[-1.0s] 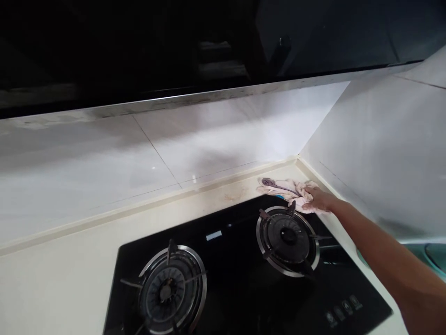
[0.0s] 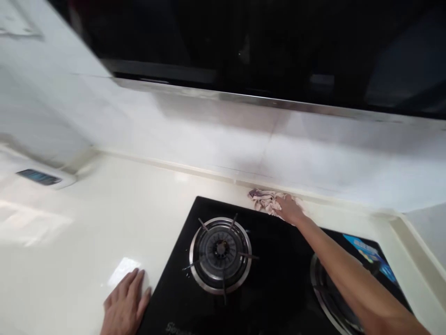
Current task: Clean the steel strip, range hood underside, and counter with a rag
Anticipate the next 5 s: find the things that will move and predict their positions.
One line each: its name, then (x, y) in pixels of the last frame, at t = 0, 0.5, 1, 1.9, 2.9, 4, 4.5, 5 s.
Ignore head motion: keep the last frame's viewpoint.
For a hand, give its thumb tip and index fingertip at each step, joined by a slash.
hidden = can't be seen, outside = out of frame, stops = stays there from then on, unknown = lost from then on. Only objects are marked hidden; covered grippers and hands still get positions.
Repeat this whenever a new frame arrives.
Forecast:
stained pink rag: (268, 201) (215, 207) (160, 212) (153, 215) (154, 206) (160, 220) (141, 215) (141, 215)
white spray bottle: (36, 173) (36, 173) (36, 173) (36, 173) (36, 173) (36, 173) (35, 180) (3, 256)
left hand: (146, 290)/(144, 272) (149, 296)/(146, 277) (156, 308)/(152, 284) (69, 296)/(87, 286) (105, 222)/(115, 211) (34, 199)/(30, 195) (45, 196)/(50, 191) (25, 289)/(51, 266)

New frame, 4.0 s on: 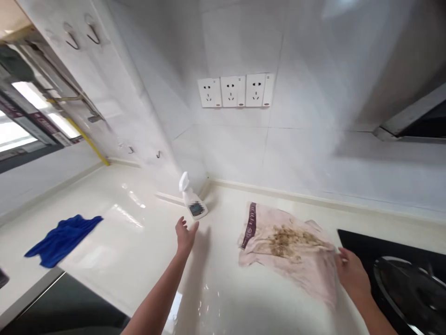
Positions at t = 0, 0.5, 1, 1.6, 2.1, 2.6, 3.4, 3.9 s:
white spray bottle: (193, 198) (198, 204) (265, 280) (317, 325) (328, 331) (330, 329) (350, 333) (356, 330)
left hand: (197, 221)/(183, 217) (207, 219)/(202, 213) (263, 319)/(267, 294) unknown
right hand: (338, 255)/(339, 252) (316, 295)/(315, 290) (254, 290)/(260, 247) (316, 273)/(311, 262) (312, 266)/(307, 264) (311, 265)/(310, 269) (324, 260)/(324, 270) (331, 255)/(332, 267)

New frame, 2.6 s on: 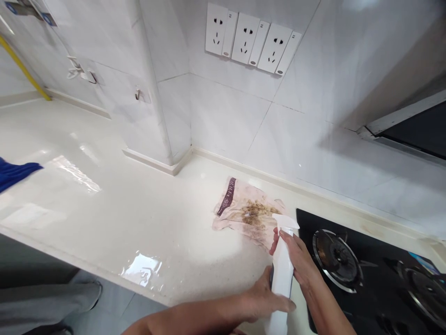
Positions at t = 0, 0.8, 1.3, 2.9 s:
white spray bottle: (283, 273) (300, 274) (305, 272) (324, 280)
left hand: (296, 314)/(283, 276) (312, 314)/(297, 275) (316, 306)/(301, 269) (331, 321)/(315, 284)
right hand: (278, 229)/(273, 233) (291, 225)/(287, 233) (297, 221)/(293, 231) (321, 231)/(312, 238)

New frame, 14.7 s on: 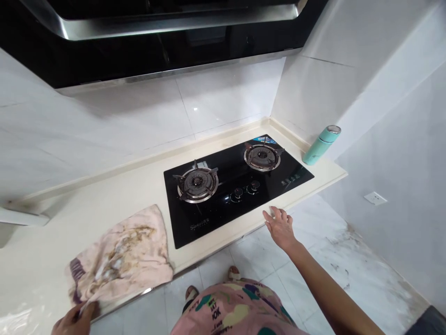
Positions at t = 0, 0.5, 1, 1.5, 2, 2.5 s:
stained pink rag: (124, 258) (125, 258) (125, 258) (125, 261) (135, 261) (120, 271)
right hand: (269, 221)/(264, 213) (273, 213)/(271, 212) (314, 233)/(305, 243) (256, 235)/(259, 233) (192, 267)/(188, 264) (159, 275)/(166, 276)

